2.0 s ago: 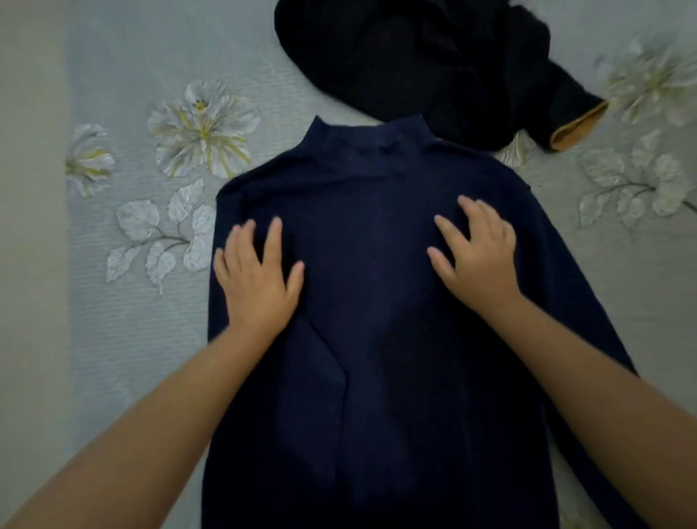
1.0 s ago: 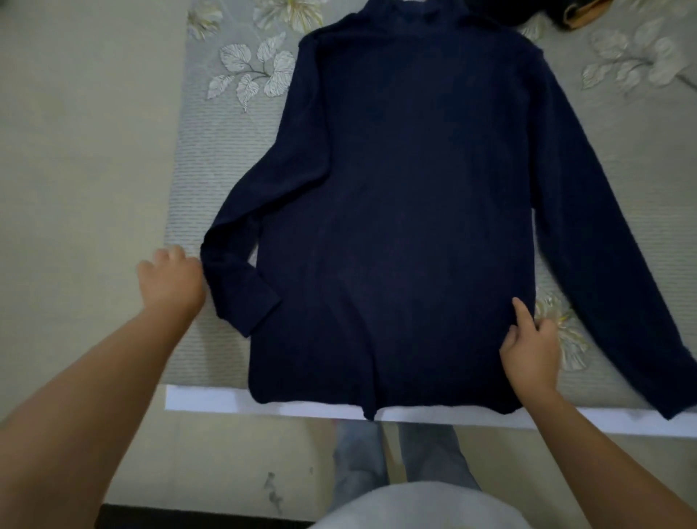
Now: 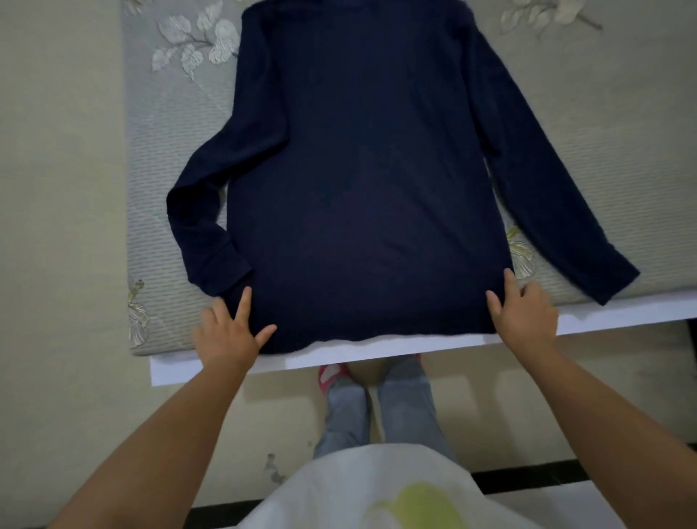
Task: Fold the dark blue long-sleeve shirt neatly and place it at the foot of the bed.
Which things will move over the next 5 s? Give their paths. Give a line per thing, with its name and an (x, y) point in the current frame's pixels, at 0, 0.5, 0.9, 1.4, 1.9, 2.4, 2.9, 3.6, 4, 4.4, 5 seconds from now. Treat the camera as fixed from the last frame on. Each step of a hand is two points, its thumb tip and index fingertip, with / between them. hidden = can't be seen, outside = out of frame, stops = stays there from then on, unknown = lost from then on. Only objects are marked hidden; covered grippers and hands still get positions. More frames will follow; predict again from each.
dark blue long-sleeve shirt: (365, 164) (359, 157) (393, 121) (429, 88) (434, 83) (425, 108) (358, 136) (336, 141) (351, 167) (351, 150) (357, 155)
left hand: (272, 317)/(242, 280) (416, 240)/(401, 211) (539, 137)/(516, 113) (589, 95)/(547, 72) (609, 83)/(548, 73) (454, 81)/(409, 76) (250, 139)/(236, 126) (199, 126)/(193, 126) (341, 105)/(332, 102) (345, 89)/(329, 64) (358, 68)/(331, 81)
right hand: (493, 295)/(514, 274) (559, 225)/(591, 214) (686, 125)/outside outside outside outside (303, 94)/(289, 54) (281, 107)/(282, 94) (499, 79)/(514, 82) (489, 78)/(502, 77) (501, 20)/(506, 9)

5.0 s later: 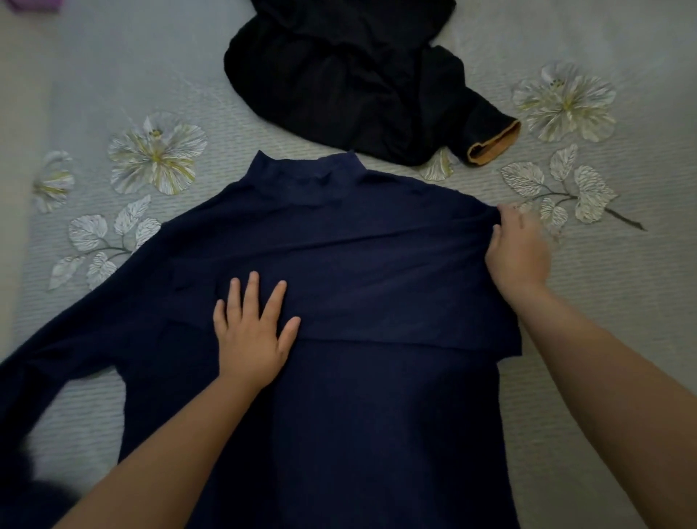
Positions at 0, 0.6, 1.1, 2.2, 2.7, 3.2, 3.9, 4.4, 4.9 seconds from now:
dark blue long-sleeve shirt: (316, 376) (323, 400) (281, 421) (331, 373) (329, 364) (319, 366) (328, 380) (334, 375) (318, 375)
left hand: (303, 309)/(280, 286) (93, 429)/(66, 406) (17, 494)/outside (225, 349)/(205, 312) (175, 253)/(178, 249) (209, 192)/(189, 190) (145, 335)/(167, 305) (144, 368)/(168, 320) (136, 338)/(141, 347)
right hand: (503, 222)/(508, 202) (263, 388)/(274, 346) (231, 407)/(257, 354) (430, 265)/(479, 215) (461, 238)/(459, 229) (470, 282)/(474, 257) (414, 293)/(426, 277) (442, 283)/(452, 266) (127, 257)/(149, 232)

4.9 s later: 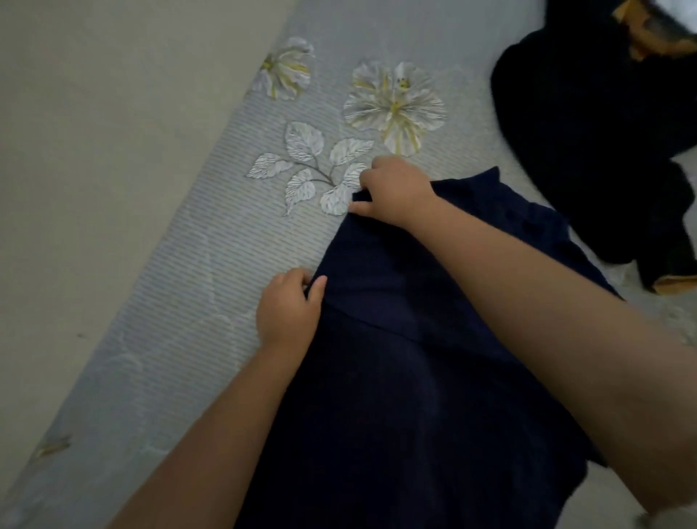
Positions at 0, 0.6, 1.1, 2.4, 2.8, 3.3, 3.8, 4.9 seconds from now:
dark blue long-sleeve shirt: (425, 382) (409, 362) (412, 351) (434, 480) outside outside outside (501, 366)
left hand: (315, 272)/(304, 278) (300, 265)/(298, 281) (313, 275)/(294, 245) outside outside outside outside (442, 178)/(396, 148)
right hand: (346, 198)/(364, 182) (373, 140)/(378, 158) (367, 144)/(381, 143) outside outside outside outside (669, 314)/(683, 311)

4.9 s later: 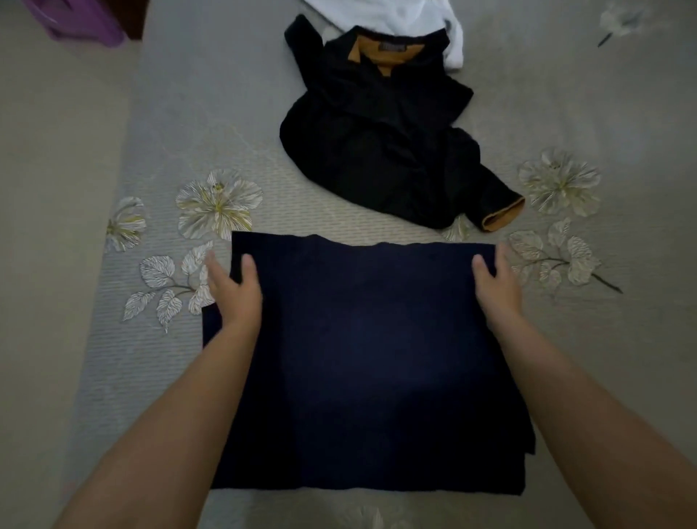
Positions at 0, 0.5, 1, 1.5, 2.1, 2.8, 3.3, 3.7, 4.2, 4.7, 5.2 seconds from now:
dark blue long-sleeve shirt: (370, 365) (361, 362) (363, 406) outside outside outside outside outside outside outside outside
left hand: (244, 253)/(205, 248) (263, 355)/(235, 333) (253, 424)/(220, 392) outside outside (521, 509)/(552, 437) outside/(529, 507) outside/(285, 520) outside/(240, 454) outside/(212, 471) outside/(297, 448)
right hand: (478, 253)/(499, 241) (462, 377)/(486, 351) (496, 407)/(527, 389) outside/(577, 528) outside outside outside outside outside outside outside

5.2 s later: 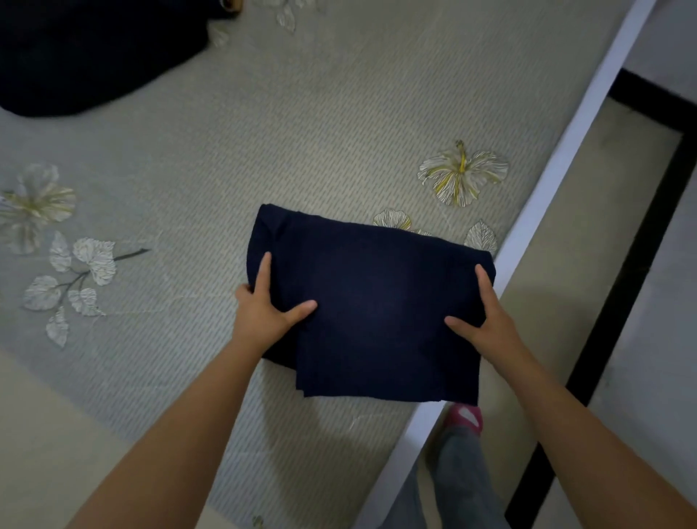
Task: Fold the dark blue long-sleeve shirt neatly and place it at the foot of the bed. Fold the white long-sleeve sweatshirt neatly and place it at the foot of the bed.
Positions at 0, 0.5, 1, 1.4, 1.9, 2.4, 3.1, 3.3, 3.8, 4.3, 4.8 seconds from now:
dark blue long-sleeve shirt: (370, 305) (383, 312) (502, 255) (674, 148) outside outside outside outside outside stops
left hand: (316, 303)/(266, 250) (328, 307)/(295, 250) (518, 203)/(509, 111) outside outside outside outside outside outside outside unknown
right hand: (442, 316)/(474, 259) (440, 316)/(457, 254) outside outside outside outside outside outside outside outside unknown

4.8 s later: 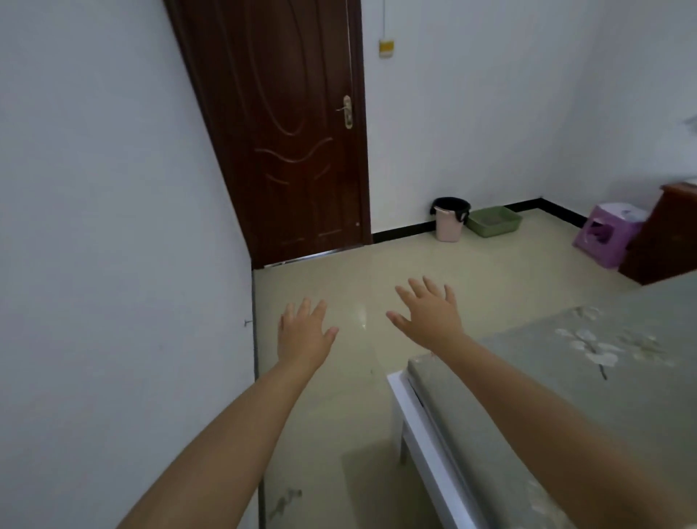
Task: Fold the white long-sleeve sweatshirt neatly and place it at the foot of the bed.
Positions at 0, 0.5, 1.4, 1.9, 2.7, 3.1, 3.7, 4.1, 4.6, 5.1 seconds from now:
left hand: (335, 322)/(322, 294) (299, 200)/(290, 186) (461, 152)/(466, 144) (571, 139)/(581, 130) outside outside outside outside outside outside
right hand: (387, 308)/(396, 281) (345, 198)/(351, 185) (480, 153)/(494, 146) (591, 140)/(613, 139) outside outside outside outside outside outside

